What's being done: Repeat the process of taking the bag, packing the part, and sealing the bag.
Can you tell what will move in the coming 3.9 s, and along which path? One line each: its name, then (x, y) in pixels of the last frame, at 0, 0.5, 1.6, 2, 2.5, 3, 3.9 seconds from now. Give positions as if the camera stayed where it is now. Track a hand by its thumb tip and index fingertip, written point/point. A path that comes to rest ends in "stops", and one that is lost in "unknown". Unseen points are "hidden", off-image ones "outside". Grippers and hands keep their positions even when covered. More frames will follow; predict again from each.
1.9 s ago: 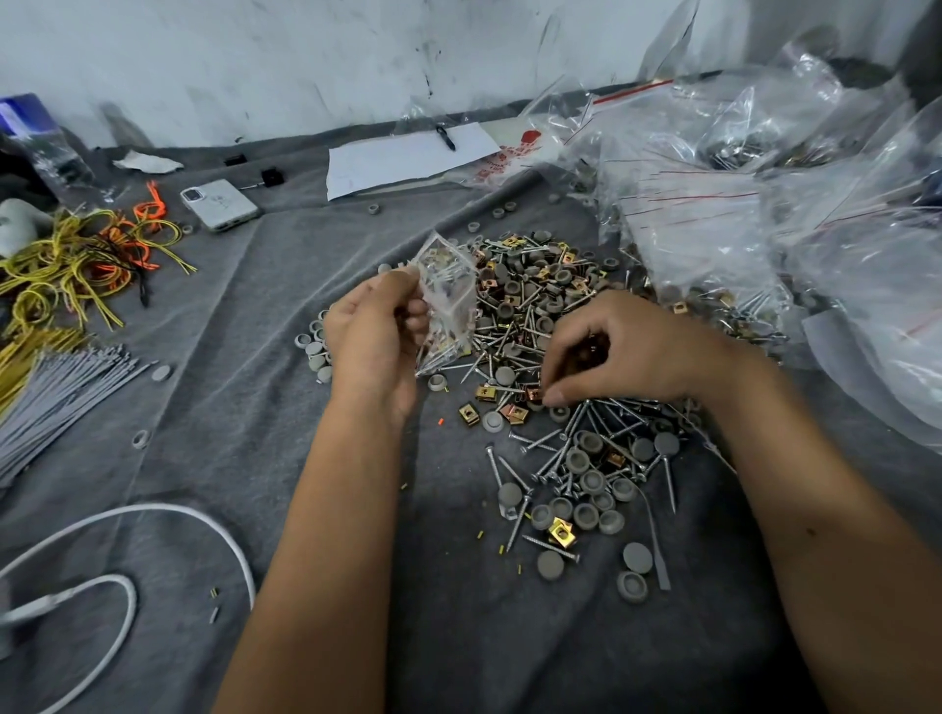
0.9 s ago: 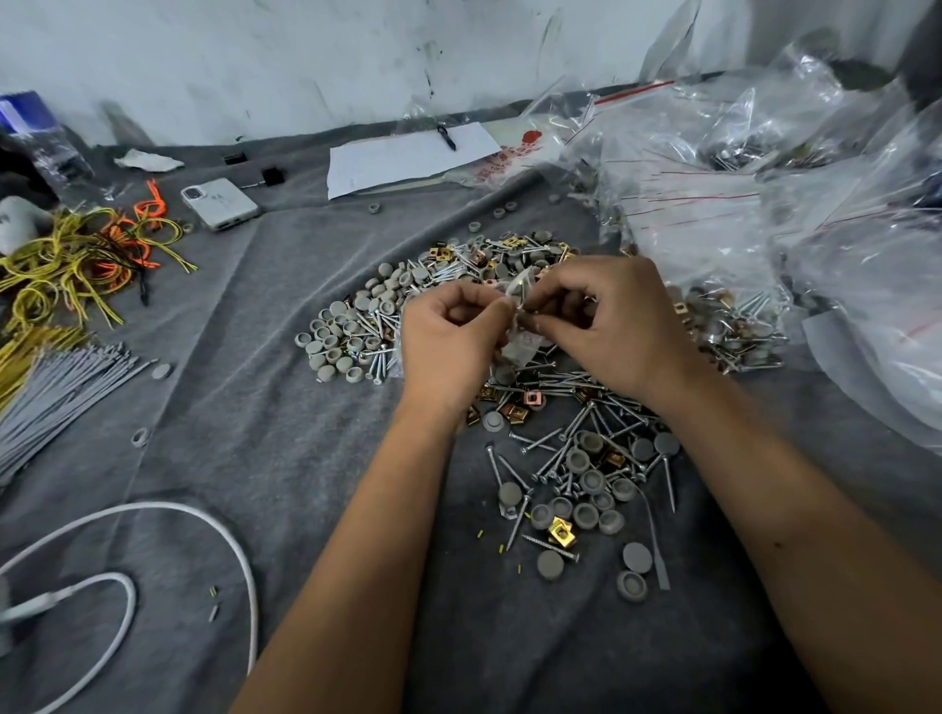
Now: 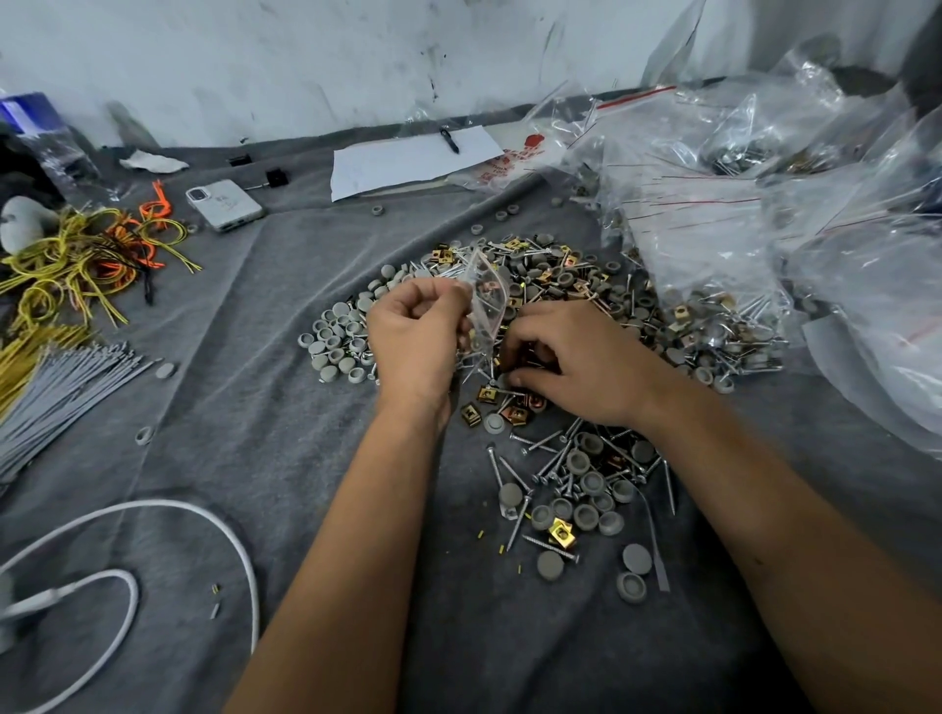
small clear zip bag of parts: (487, 302) (511, 314) (479, 298) (496, 302) (506, 316) (439, 301) (454, 300)
left hand: (464, 295)/(467, 294) (498, 298)/(494, 306) (460, 296)/(461, 296) (480, 296)/(479, 300) (494, 303)/(494, 308) (416, 288)/(417, 290) (435, 288)/(436, 291)
right hand: (504, 380)/(504, 366) (531, 314)/(534, 301) (488, 430)/(483, 407) (519, 299)/(523, 286) (522, 323)/(514, 301) (503, 454)/(496, 436) (505, 514)/(490, 487)

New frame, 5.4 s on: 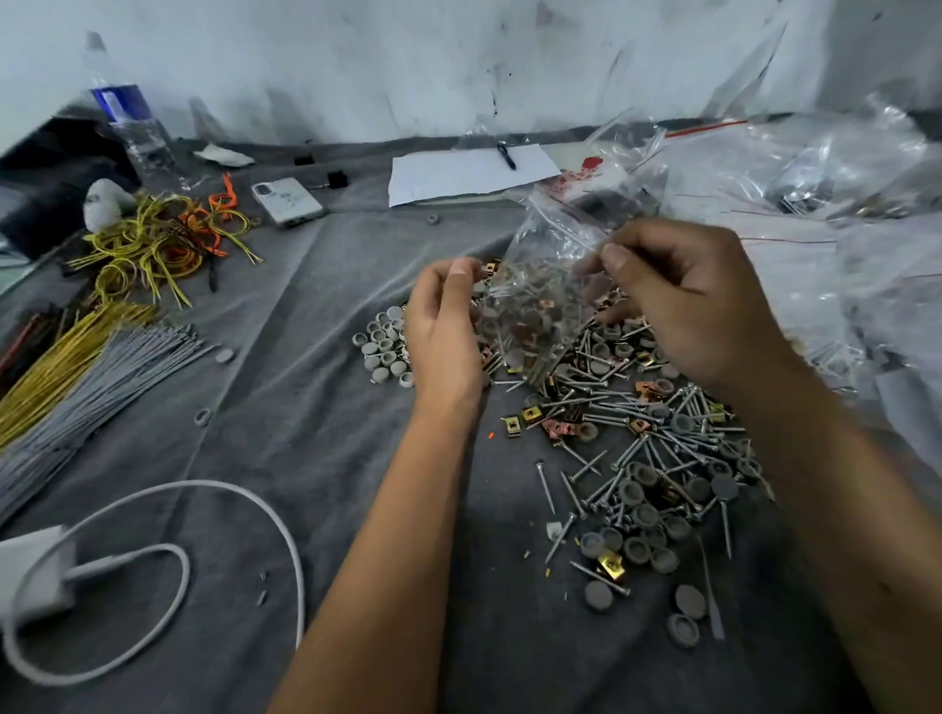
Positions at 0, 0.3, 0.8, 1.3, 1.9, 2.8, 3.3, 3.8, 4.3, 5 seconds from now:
small clear zip bag of parts: (539, 287) (565, 263) (600, 296) (598, 350) (584, 366) (580, 387) (578, 390) (585, 382) (581, 375) (564, 362)
left hand: (462, 269)/(484, 279) (516, 265)/(536, 275) (559, 322)/(555, 325) (489, 253)/(557, 300) (542, 296)/(545, 322) (578, 323)/(575, 326) (568, 327)/(565, 328) (556, 332)/(559, 330) (543, 320)/(546, 322) (537, 295)/(540, 303)
right hand: (610, 251)/(590, 263) (628, 187)/(601, 199) (657, 234)/(627, 260) (615, 281)/(603, 289) (620, 281)/(607, 295) (581, 312)/(581, 314) (577, 315)/(573, 323) (602, 296)/(596, 304) (613, 292)/(609, 294) (596, 303)/(586, 318)

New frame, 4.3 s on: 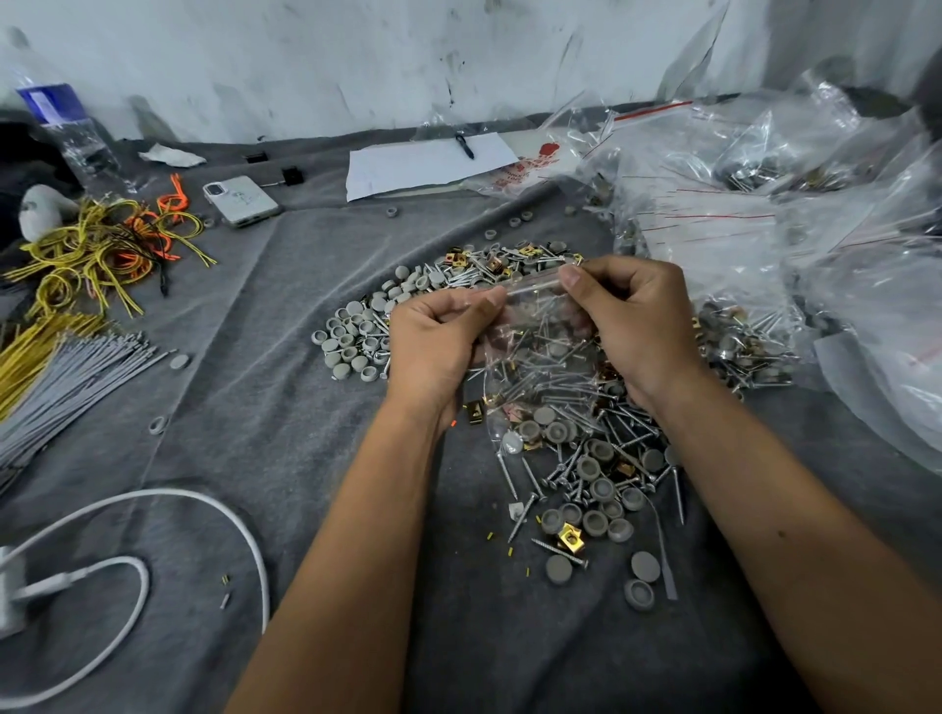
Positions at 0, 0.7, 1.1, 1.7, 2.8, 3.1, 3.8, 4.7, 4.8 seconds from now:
small clear zip bag of parts: (539, 358) (521, 346) (526, 359) (526, 270) hidden hidden hidden hidden hidden
clear zip bag with red strip: hidden hidden hidden hidden (929, 355) outside (901, 296) (451, 301) (448, 302)
left hand: (499, 305)/(502, 308) (490, 281)/(493, 288) (513, 304)/(509, 304) (515, 293)/(521, 299) (880, 363)/(899, 357) (905, 364)/(916, 359) (761, 312)/(764, 306) (545, 291)/(532, 282) (537, 305)/(532, 289)
right hand: (565, 274)/(560, 276) (548, 286)/(540, 301) (546, 284)/(545, 296) (561, 270)/(550, 282) (936, 349)/outside outside outside (555, 284)/(547, 294) (551, 293)/(560, 286)

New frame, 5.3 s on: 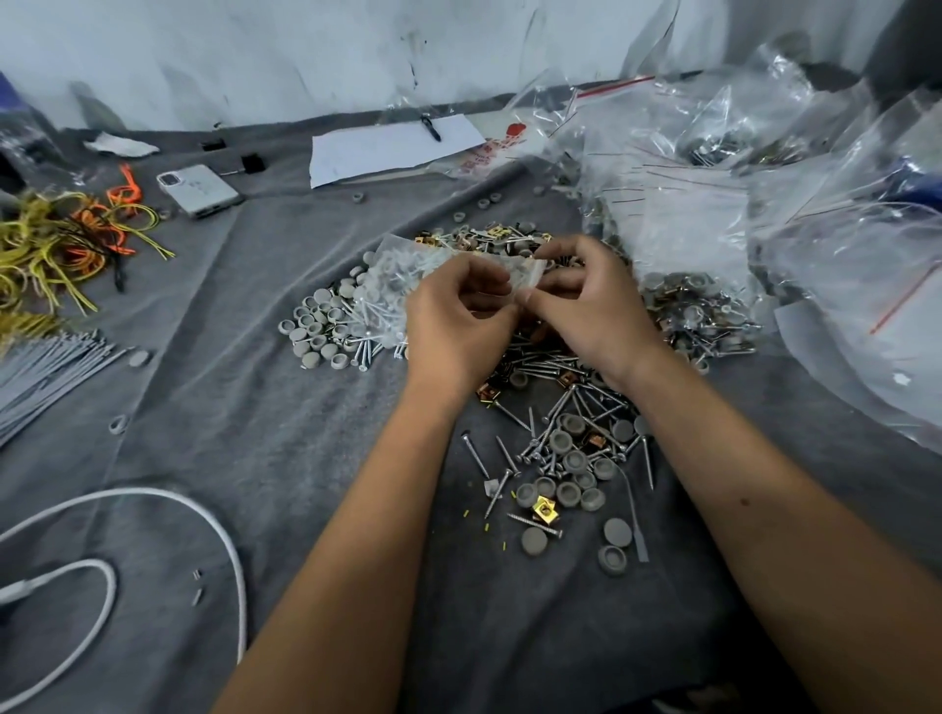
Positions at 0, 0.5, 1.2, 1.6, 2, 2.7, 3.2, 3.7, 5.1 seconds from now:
clear zip bag with red strip: (427, 277) (488, 263) (496, 251) (376, 255) (381, 284) (455, 296) (456, 289) (453, 287) (468, 277)
left hand: (511, 304)/(501, 286) (493, 272)/(482, 256) (459, 283)/(454, 283) (374, 281)/(383, 269) (451, 299)/(448, 298) (482, 269)/(484, 292) (452, 260)/(456, 290) (464, 263)/(467, 285) (461, 262)/(466, 290)
right hand: (517, 296)/(536, 259) (532, 288)/(535, 266) (530, 280)/(556, 286) (510, 357)/(522, 340) (524, 365)/(532, 357) (499, 299)/(510, 278) (516, 343)/(528, 334) (527, 290)/(534, 290) (529, 369)/(539, 353)

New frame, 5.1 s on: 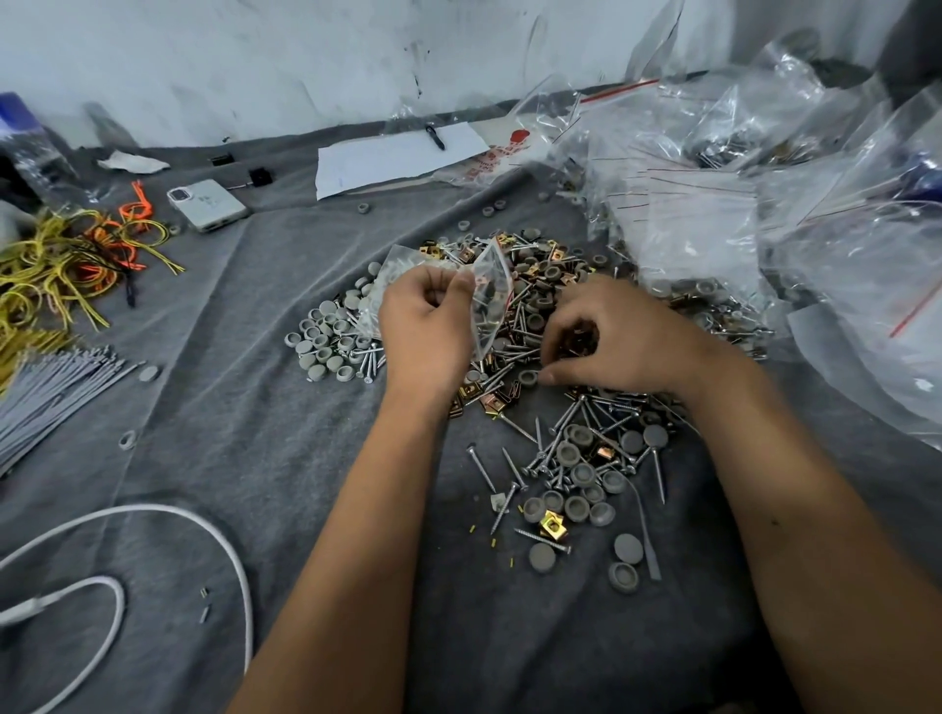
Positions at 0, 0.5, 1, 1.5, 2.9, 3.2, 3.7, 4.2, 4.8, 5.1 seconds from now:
left hand: (464, 272)/(469, 300) (472, 272)/(477, 297) (492, 276)/(496, 298) (452, 270)/(459, 294) (485, 277)/(489, 299) (493, 280)/(496, 302) (431, 269)/(436, 298) (449, 268)/(457, 297) (481, 274)/(484, 296) (434, 265)/(444, 290)
right hand: (534, 379)/(544, 363) (533, 300)/(535, 296) (512, 307)/(522, 289) (507, 316)/(512, 306) (514, 302)/(517, 291) (512, 309)/(519, 288) (492, 397)/(502, 383) (518, 292)/(521, 289) (508, 311)/(501, 290) (517, 356)/(520, 344)

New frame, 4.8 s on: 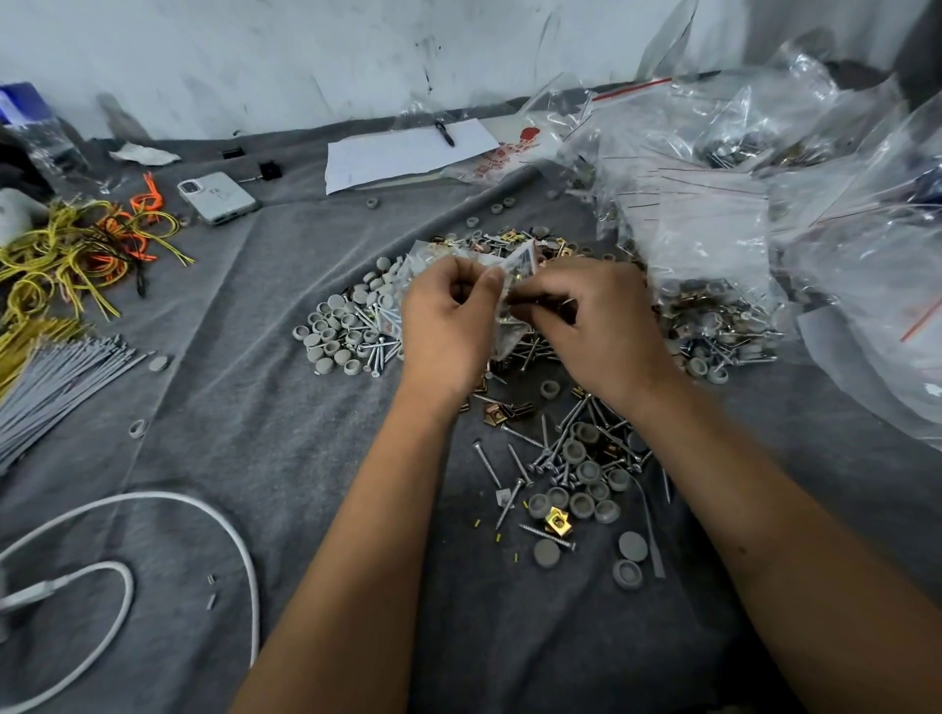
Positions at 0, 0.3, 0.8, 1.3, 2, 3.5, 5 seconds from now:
left hand: (491, 270)/(494, 292) (444, 261)/(454, 285) (463, 265)/(472, 288) (500, 273)/(501, 292) (450, 259)/(456, 284) (490, 271)/(494, 291) (498, 276)/(498, 296)
right hand: (517, 307)/(511, 287) (525, 353)/(528, 341) (540, 395)/(546, 372) (522, 308)/(532, 293) (527, 496)/(498, 457) (522, 307)/(540, 291) (524, 308)/(525, 285)

